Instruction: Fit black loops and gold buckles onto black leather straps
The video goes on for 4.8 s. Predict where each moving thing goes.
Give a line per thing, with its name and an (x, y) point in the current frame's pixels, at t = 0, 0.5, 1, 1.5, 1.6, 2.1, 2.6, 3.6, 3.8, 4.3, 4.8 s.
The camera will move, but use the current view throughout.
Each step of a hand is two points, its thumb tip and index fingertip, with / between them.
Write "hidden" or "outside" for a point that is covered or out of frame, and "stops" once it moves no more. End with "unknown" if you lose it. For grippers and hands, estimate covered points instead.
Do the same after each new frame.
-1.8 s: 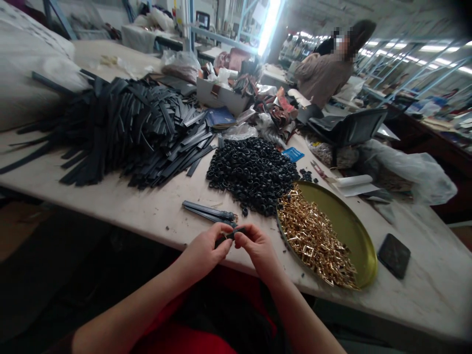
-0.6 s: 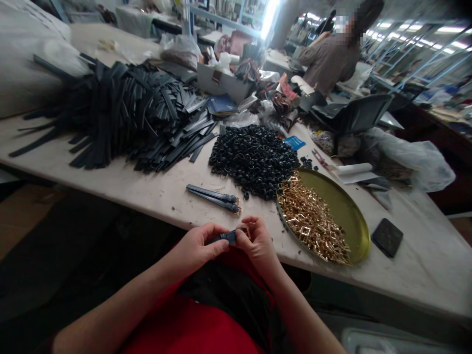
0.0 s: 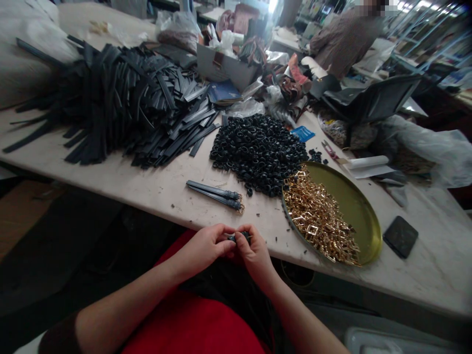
black leather strap with gold buckle: (231, 238) (226, 235) (205, 203) (203, 193) stops
black leather strap: hidden (194, 145) (194, 145) (199, 143) (197, 144) (189, 281) (189, 294) (232, 235) (231, 243) (238, 240) (243, 228)
small black loop: hidden hidden hidden hidden hidden (248, 195) (252, 208) (238, 230) (236, 239) (241, 235) (250, 223)
left hand: (233, 243)/(238, 239) (229, 239)/(220, 249) (216, 206)/(210, 208) (192, 155)/(188, 154) (189, 154)/(186, 154) (214, 236)/(212, 233) (221, 259)/(225, 252) (235, 238)/(236, 240) (236, 245)/(235, 250) (240, 242)/(239, 251) (236, 232)/(237, 221)
right hand: (237, 234)/(237, 236) (237, 231)/(233, 234) (224, 205)/(221, 207) (220, 205)/(221, 196) (226, 203)/(227, 195) (249, 195)/(246, 193) (257, 210)/(252, 208) (242, 229)/(240, 225) (238, 240)/(237, 234) (248, 235)/(244, 230) (246, 226)/(243, 221)

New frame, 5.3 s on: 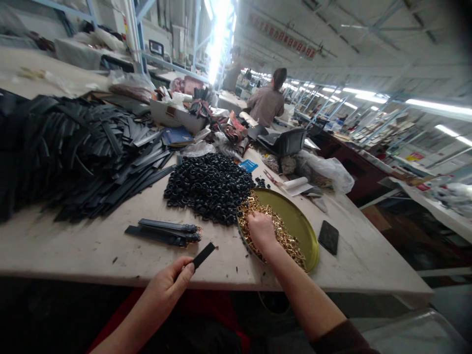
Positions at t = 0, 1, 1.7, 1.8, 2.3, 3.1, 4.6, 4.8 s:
black leather strap: (199, 259) (177, 280) (179, 276) (177, 279) (184, 280) (185, 304) (188, 271) (178, 271)
gold buckle: (250, 215) (186, 293) (186, 271) (180, 274) (182, 282) (178, 308) (191, 254) (187, 259)
left hand: (195, 264)/(198, 267) (187, 287)/(191, 282) (183, 282)/(187, 290) (183, 281)/(184, 287) (186, 283)/(182, 298) (183, 313)/(179, 326) (188, 269)/(190, 276) (178, 278)/(181, 284)
right hand: (252, 220)/(249, 223) (185, 297)/(182, 292) (189, 270)/(190, 269) (184, 275)/(186, 273) (188, 276)/(188, 279) (188, 301)/(191, 305) (197, 253)/(198, 249) (196, 262)/(194, 257)

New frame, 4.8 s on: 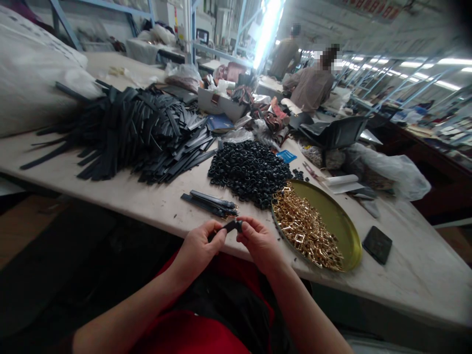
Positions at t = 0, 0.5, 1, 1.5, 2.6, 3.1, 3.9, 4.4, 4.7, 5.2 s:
black leather strap: (227, 228) (226, 243) (221, 245) (226, 242) (223, 261) (224, 248) (201, 226) (197, 236) (216, 240) (214, 222)
small black loop: hidden hidden hidden (230, 234) hidden hidden (223, 210) (219, 218) hidden hidden
gold buckle: (235, 220) (222, 243) (224, 240) (243, 229) hidden hidden hidden hidden hidden hidden
left hand: (228, 232)/(228, 239) (226, 250)/(229, 238) (228, 242)/(221, 238) (230, 236)/(227, 239) (228, 264)/(222, 271) (227, 244)/(222, 261) (221, 208)/(217, 220) (214, 203)/(216, 226) (218, 227)/(211, 243) (217, 217)/(215, 223)
right hand: (243, 224)/(239, 221) (234, 246)/(231, 241) (231, 241)/(225, 243) (233, 230)/(238, 230) (229, 261)/(229, 261) (231, 242)/(225, 241) (228, 209)/(224, 210) (225, 215)/(222, 214) (222, 229)/(217, 223) (221, 212)/(218, 210)

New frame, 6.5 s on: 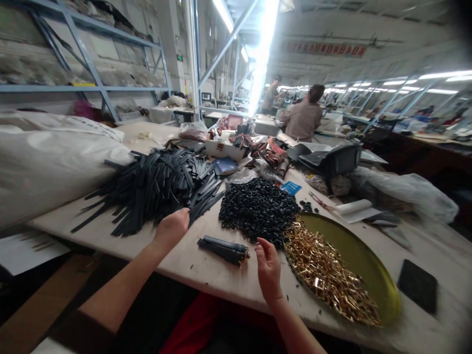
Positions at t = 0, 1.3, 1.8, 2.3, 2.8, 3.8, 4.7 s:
black leather strap: (193, 209) (219, 273) (219, 277) (237, 270) (246, 266) (249, 258) (237, 253)
small black loop: hidden (255, 226) (253, 222) (246, 257) (250, 263) hidden hidden
gold buckle: hidden hidden hidden hidden hidden (298, 221) (246, 258)
left hand: (189, 217)/(191, 216) (235, 246)/(239, 250) (234, 255)/(239, 259) (236, 272)/(237, 284) (247, 268)/(245, 270) (252, 261)/(249, 273) (241, 257)/(243, 261)
right hand: (259, 246)/(257, 239) (257, 224)/(257, 225) (252, 225)/(252, 226) (249, 259)/(246, 256) (251, 263)/(249, 262) (297, 226)/(301, 227) (250, 249)/(251, 255)

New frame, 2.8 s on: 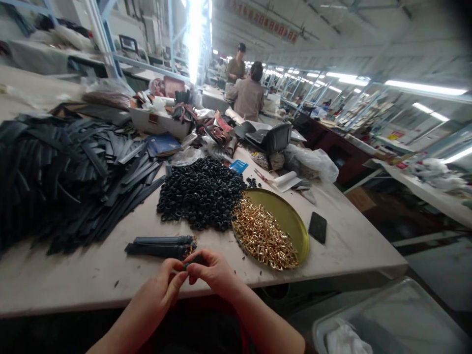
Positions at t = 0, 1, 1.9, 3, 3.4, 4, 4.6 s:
black leather strap: (184, 268) (187, 258) (170, 259) (165, 268) (167, 278) (177, 284) (180, 280)
gold buckle: hidden (243, 201) (182, 261) (178, 271) (184, 270) (179, 279) (179, 287)
left hand: (185, 271)/(186, 271) (189, 262)/(189, 274) (174, 263)/(180, 264) (176, 273)/(179, 274) (167, 287)/(175, 295) (179, 288)/(182, 295) (182, 282)/(178, 296)
right hand: (188, 266)/(187, 264) (243, 206)/(246, 206) (186, 250)/(191, 254) (172, 288)/(167, 265) (185, 276)/(187, 269) (183, 278)/(188, 277) (186, 273)/(185, 279)

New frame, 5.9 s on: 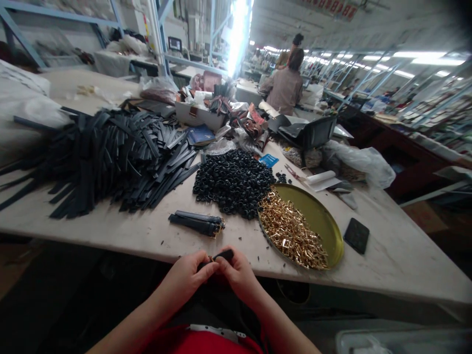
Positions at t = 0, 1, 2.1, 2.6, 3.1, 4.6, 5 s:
black leather strap: (215, 260) (220, 233) hidden hidden hidden (211, 270) (211, 278)
small black loop: hidden (248, 209) hidden hidden hidden (213, 269) (213, 277)
left hand: (218, 264)/(208, 275) (222, 232)/(222, 236) unknown
right hand: (217, 258)/(219, 262) (247, 211)/(246, 209) unknown

